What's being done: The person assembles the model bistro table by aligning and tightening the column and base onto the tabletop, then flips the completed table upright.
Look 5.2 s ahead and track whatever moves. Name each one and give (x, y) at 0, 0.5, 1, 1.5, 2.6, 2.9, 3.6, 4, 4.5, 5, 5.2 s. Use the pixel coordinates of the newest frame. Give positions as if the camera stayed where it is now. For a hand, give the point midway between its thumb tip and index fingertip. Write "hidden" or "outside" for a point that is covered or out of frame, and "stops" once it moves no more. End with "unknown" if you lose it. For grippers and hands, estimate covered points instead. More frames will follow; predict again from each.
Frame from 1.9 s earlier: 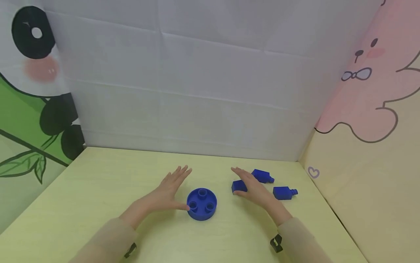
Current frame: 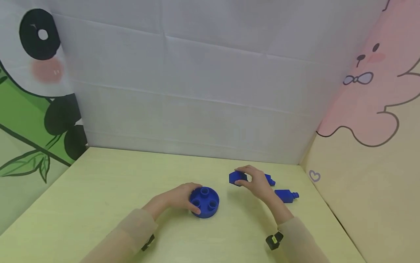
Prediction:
blue square table leg with threaded tip: (238, 178) (234, 182) (223, 190) (218, 196) (216, 193) (216, 193) (215, 195) (215, 194) (218, 191) (219, 191) (222, 191)
right hand: (229, 176) (230, 176) (221, 185) (216, 191) (207, 194) (206, 192) (210, 189) (210, 190) (213, 189) (214, 183) (217, 186)

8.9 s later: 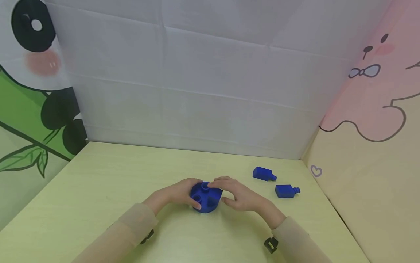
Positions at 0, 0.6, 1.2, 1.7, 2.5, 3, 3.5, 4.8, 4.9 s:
blue square table leg with threaded tip: (215, 195) (213, 192) (212, 189) (211, 191) (214, 189) (216, 186) (216, 189) (219, 190) (219, 190)
right hand: (210, 192) (207, 190) (205, 187) (204, 187) (203, 187) (206, 183) (208, 181) (210, 188) (210, 188)

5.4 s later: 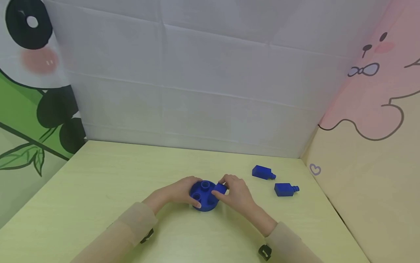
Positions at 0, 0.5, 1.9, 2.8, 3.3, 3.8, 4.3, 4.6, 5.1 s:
round blue tabletop with three sockets: (204, 196) (204, 196) (200, 196) (209, 195) (211, 194) (211, 193) (210, 191) stops
blue square table leg with threaded tip: (219, 191) (219, 191) (219, 190) (218, 193) (213, 194) (207, 193) (204, 189) (204, 188) (201, 182)
blue square table leg with threaded tip: (285, 189) (285, 189) (282, 189) (276, 179) (259, 171) (236, 175) (225, 180) stops
left hand: (196, 192) (196, 192) (217, 188) (216, 192) (208, 191) (201, 188) (199, 182) (200, 184) (198, 181)
right hand: (210, 188) (212, 186) (269, 187) (263, 174) (251, 165) (232, 170) (222, 175) (220, 176) (218, 179)

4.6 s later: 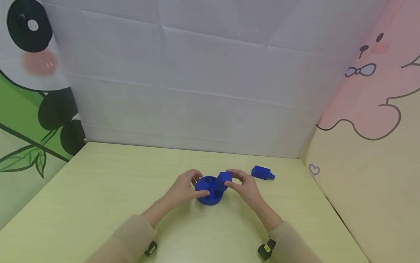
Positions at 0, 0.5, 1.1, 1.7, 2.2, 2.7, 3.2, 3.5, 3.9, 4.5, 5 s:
right hand: (220, 176) (218, 179) (218, 181) (222, 181) (220, 183) (215, 187) (214, 180) (215, 183) (213, 184) (211, 179) (212, 178)

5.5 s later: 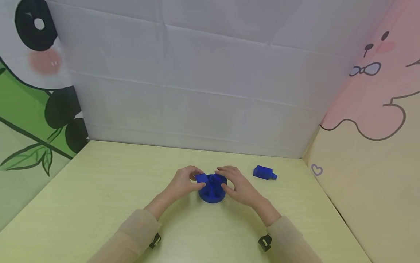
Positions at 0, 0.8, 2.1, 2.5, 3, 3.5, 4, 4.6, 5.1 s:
blue square table leg with threaded tip: (220, 180) (221, 180) (224, 181) (226, 182) (226, 183) (225, 185) (225, 185) (223, 188) (217, 190)
left hand: (198, 179) (199, 179) (198, 178) (199, 179) (198, 179) (198, 179) (199, 179) (198, 175) (199, 170)
right hand: (212, 178) (213, 177) (218, 178) (219, 180) (218, 181) (219, 185) (219, 185) (243, 169) (253, 169)

